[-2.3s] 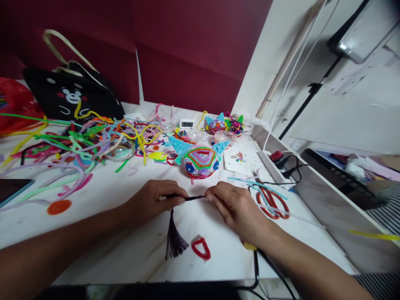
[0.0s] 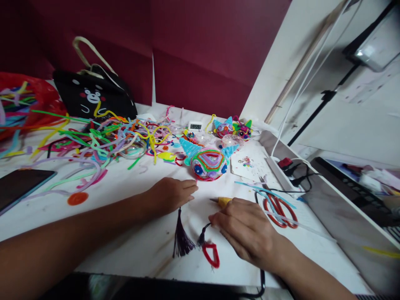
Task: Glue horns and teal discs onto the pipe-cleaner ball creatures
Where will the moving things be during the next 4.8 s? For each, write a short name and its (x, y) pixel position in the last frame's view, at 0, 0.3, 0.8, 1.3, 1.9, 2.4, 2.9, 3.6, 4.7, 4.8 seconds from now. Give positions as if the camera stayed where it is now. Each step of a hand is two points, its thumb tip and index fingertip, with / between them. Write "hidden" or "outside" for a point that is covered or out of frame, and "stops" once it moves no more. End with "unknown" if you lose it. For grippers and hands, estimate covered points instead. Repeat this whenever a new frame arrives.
dark purple tassel: (202, 236) (201, 236) (201, 235) (202, 214) (204, 190) (205, 197) (207, 201) (206, 206) (198, 196) (198, 196)
right hand: (220, 225)/(211, 226) (220, 225)/(212, 225) (220, 223)/(212, 225) (222, 209)/(218, 216) (230, 173)/(229, 176) (226, 183)/(224, 189) (225, 190)/(224, 197) (226, 199)/(225, 206) (223, 198)/(230, 213) (222, 197)/(229, 212)

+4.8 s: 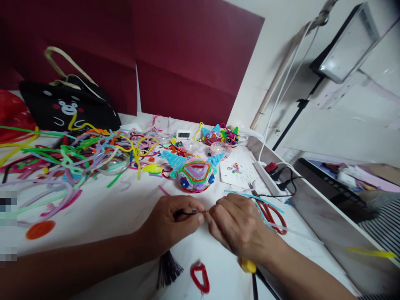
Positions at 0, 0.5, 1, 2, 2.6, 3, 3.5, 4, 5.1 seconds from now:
dark purple tassel: (182, 215) (196, 228) (197, 229) (193, 229) (214, 193) (219, 179) (193, 184) (193, 185) (219, 217)
left hand: (204, 217)/(202, 220) (203, 212)/(200, 219) (206, 209)/(204, 216) (206, 206)/(204, 212) (179, 175)/(173, 170) (177, 181)/(169, 173) (186, 185)/(174, 179) (183, 188)/(171, 181) (176, 171)/(174, 167)
right hand: (208, 215)/(216, 231) (206, 218)/(209, 220) (206, 218)/(201, 213) (206, 209)/(201, 206) (229, 175)/(229, 179) (218, 156)/(220, 161) (204, 161)/(203, 163) (204, 161)/(206, 164) (217, 189)/(220, 193)

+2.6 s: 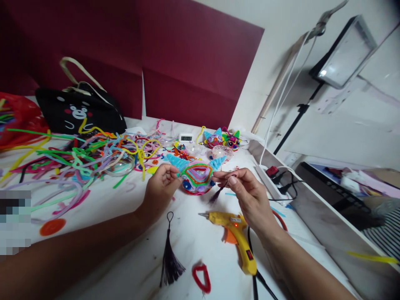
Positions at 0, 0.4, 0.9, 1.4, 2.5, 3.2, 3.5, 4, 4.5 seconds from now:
dark purple tassel: (216, 195) (221, 181) (196, 186) (196, 187) (220, 219) (225, 223) stops
left hand: (182, 177)/(177, 172) (181, 183)/(173, 175) (188, 187)/(177, 181) (186, 189)/(174, 183) (180, 173)/(177, 169) (179, 172)/(175, 168) (179, 172)/(170, 171) (179, 171)/(169, 171) (178, 169)/(176, 164)
right hand: (230, 178)/(230, 181) (219, 160)/(222, 164) (206, 164)/(206, 166) (207, 164)/(208, 167) (218, 191)/(222, 195) (215, 196)/(218, 199) (215, 197)/(218, 200) (214, 196)/(218, 200) (218, 192)/(221, 196)

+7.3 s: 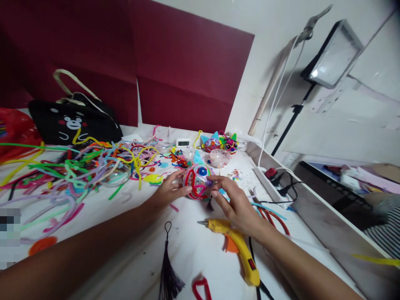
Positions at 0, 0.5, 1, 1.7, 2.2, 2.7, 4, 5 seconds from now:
multicolored pipe-cleaner ball creature with light blue horns: (199, 181) (192, 184) (192, 181) (192, 171) (222, 167) (239, 161) (245, 156) (226, 170)
dark purple tassel: (211, 205) (205, 216) (199, 229) (206, 236) stops
left hand: (191, 186)/(185, 172) (193, 198)/(188, 175) (192, 194)/(185, 171) (190, 190)/(184, 165) (227, 190)/(211, 159) (231, 185)/(227, 148) (189, 158)/(190, 158) (207, 190)/(204, 163)
right hand: (215, 194)/(212, 194) (204, 208)/(200, 208) (203, 227)/(198, 230) (206, 208)/(202, 187) (229, 189)/(217, 174) (243, 175)/(235, 161) (251, 172)/(244, 156) (247, 183)/(229, 168)

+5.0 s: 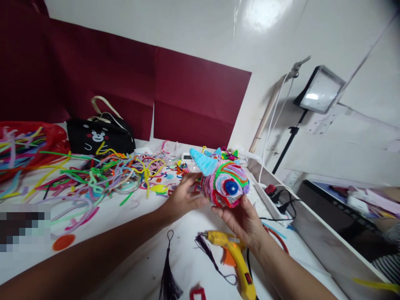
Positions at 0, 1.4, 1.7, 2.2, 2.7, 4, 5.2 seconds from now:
multicolored pipe-cleaner ball creature with light blue horns: (225, 182) (213, 189) (209, 190) (209, 189) (206, 191) (203, 198) (202, 198)
left hand: (208, 199)/(206, 176) (210, 210)/(201, 186) (206, 204)/(199, 185) (202, 204)/(198, 185) (203, 200)/(205, 185) (201, 206)/(199, 189) (183, 202)/(181, 199)
right hand: (242, 195)/(228, 181) (219, 212)/(215, 193) (214, 212)/(211, 194) (211, 209)/(210, 194) (207, 213)/(206, 193) (210, 198)/(206, 187) (211, 195)/(208, 184)

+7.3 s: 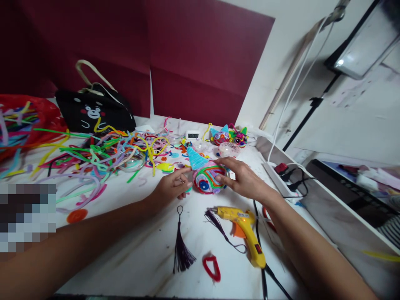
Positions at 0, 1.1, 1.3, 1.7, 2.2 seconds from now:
small teal disc: (186, 194) (190, 194) (186, 186) (179, 181) (190, 186)
left hand: (192, 183)/(191, 170) (194, 187)/(195, 174) (189, 181)/(188, 181) (194, 185)/(194, 177) (203, 183)/(206, 176)

